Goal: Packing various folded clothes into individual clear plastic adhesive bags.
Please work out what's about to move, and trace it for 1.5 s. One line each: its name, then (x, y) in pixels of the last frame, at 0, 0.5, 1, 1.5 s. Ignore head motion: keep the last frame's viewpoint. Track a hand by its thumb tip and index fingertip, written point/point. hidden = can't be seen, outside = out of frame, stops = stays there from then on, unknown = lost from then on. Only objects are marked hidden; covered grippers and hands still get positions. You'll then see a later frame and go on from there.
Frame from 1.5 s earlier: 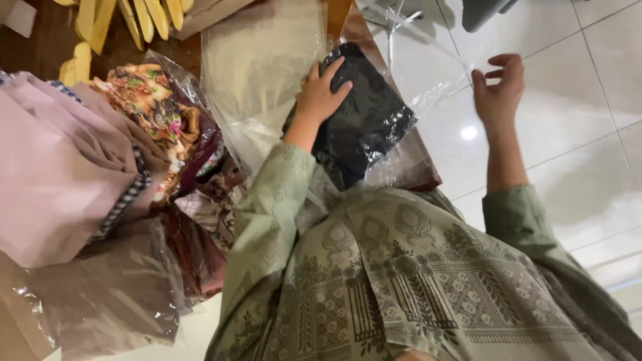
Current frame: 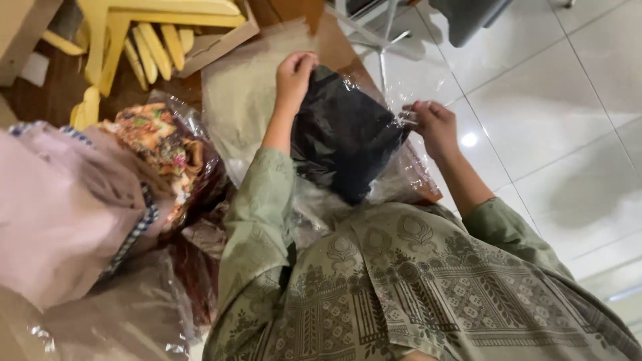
black folded garment in clear plastic bag: (346, 135) (308, 82) (322, 127) (322, 132)
left hand: (309, 55)/(312, 56) (232, 134)/(230, 130) (281, 185)/(285, 189) (267, 165)/(273, 165)
right hand: (419, 102)/(413, 109) (412, 86)/(410, 86) (402, 146)/(395, 148) (386, 104)/(382, 116)

